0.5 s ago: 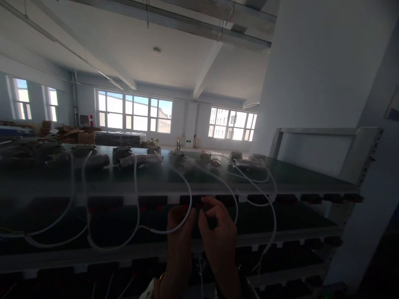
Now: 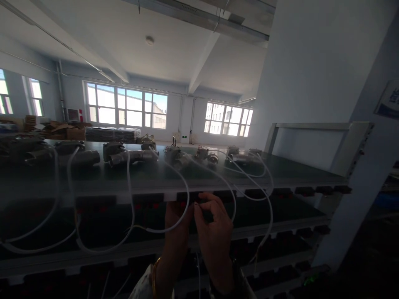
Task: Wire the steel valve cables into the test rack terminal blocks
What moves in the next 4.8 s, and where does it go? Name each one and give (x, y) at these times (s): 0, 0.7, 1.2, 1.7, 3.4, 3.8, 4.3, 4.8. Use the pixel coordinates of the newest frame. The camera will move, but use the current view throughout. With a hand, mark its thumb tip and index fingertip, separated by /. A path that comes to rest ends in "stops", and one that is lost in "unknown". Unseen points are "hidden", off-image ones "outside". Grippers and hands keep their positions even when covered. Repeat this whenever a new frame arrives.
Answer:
white valve cable: (233, 196) (233, 197) (233, 199) (208, 205) stops
white valve cable: (252, 179) (252, 179) (252, 179) (261, 183) (258, 203) (255, 197) (267, 194) (272, 197)
left hand: (195, 202)/(186, 194) (190, 205)/(178, 198) (193, 201)/(182, 190) (217, 249)/(226, 255) (243, 202)/(254, 192) (219, 228)/(228, 223) (239, 254)/(245, 243) (271, 215)/(269, 220)
right hand: (200, 206)/(199, 212) (198, 206)/(194, 213) (197, 205)/(191, 212) (273, 187)/(265, 187) (264, 256)/(250, 249) (240, 259)/(234, 250) (260, 228)/(261, 231) (264, 236)/(271, 243)

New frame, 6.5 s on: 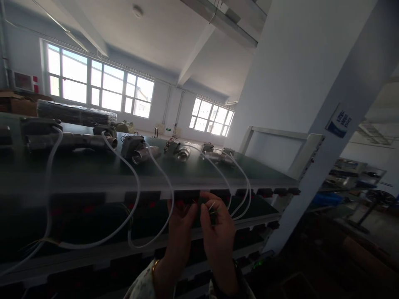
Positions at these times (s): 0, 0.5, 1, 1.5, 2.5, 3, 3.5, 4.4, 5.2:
white valve cable: (247, 189) (247, 189) (247, 189) (247, 189) (237, 209) (294, 193) (236, 193) (256, 200) (255, 199)
left hand: (196, 204)/(185, 192) (192, 203)/(178, 186) (189, 203)/(178, 186) (189, 202)/(180, 188) (210, 240)/(205, 261) (203, 258)/(195, 277) unknown
right hand: (205, 207)/(204, 211) (200, 207)/(196, 209) (196, 206)/(193, 212) (199, 199)/(195, 203) (229, 162)/(229, 154) (315, 204)/(305, 194) (237, 207)/(234, 213) (254, 236)/(246, 232) (258, 223)/(257, 230)

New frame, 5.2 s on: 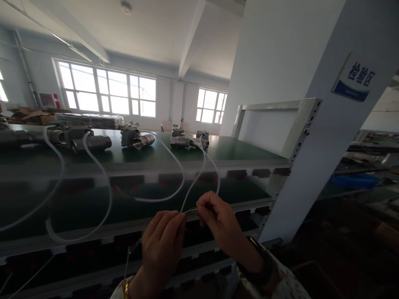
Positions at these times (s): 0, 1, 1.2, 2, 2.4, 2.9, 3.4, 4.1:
white valve cable: (218, 181) (216, 178) (216, 178) (213, 171) (214, 169) (215, 169) (197, 166) (200, 166)
left hand: (182, 218)/(186, 218) (186, 207)/(189, 205) (191, 211)/(195, 214) (200, 214)/(201, 220) (190, 206)/(193, 213) (181, 206)/(183, 215) (164, 200)/(167, 195) (176, 185)/(167, 177)
right hand: (199, 206)/(200, 213) (198, 209)/(201, 213) (199, 207)/(202, 210) (203, 207)/(204, 208) (193, 205)/(196, 207) (203, 197)/(204, 203) (181, 187)/(180, 192) (181, 188)/(177, 193)

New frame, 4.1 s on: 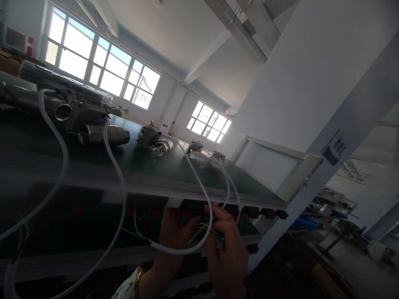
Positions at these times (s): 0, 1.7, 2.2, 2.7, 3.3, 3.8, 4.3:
white valve cable: (239, 203) (238, 221) (247, 221) stops
white valve cable: (228, 194) (228, 194) (216, 200) (240, 199) (313, 203) (287, 194) (300, 228)
steel valve with grey actuator: (196, 151) (196, 151) (196, 151) (215, 162) (215, 161) (215, 163) (193, 153)
left hand: (198, 215)/(184, 200) (192, 223)/(185, 203) (220, 196)/(213, 195) (227, 167)/(214, 172) (230, 173)/(230, 158) (221, 169)/(215, 151) (233, 162)/(220, 162)
right hand: (211, 225)/(208, 232) (228, 224)/(225, 210) (228, 175)/(219, 166) (249, 185)/(244, 186) (316, 203)/(309, 198) (309, 192)/(317, 197) (324, 205)/(314, 204)

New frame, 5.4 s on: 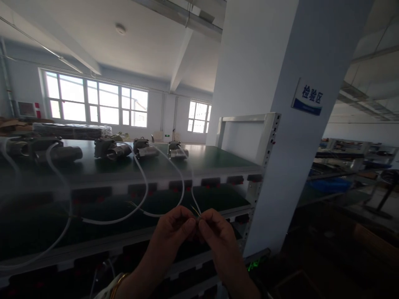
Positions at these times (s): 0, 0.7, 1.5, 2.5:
white valve cable: (193, 193) (192, 191) (191, 177) (191, 170)
left hand: (199, 217)/(194, 228) (202, 223)/(202, 229) (182, 203)/(184, 201) (182, 196)/(181, 195)
right hand: (199, 221)/(199, 229) (199, 227)/(204, 231) (199, 193)/(200, 197) (189, 192)/(189, 194)

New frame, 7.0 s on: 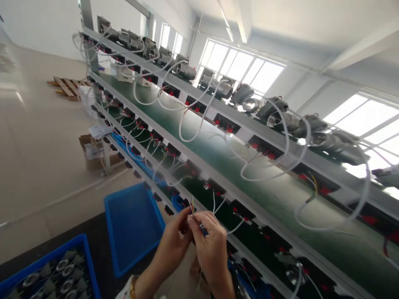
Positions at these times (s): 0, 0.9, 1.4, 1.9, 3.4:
white valve cable: (215, 209) (208, 203) (211, 202) (211, 204) (210, 198)
right hand: (190, 218)/(186, 222) (196, 214)/(193, 219) (197, 214)/(195, 222) (198, 222)/(200, 221) (218, 199)/(218, 203)

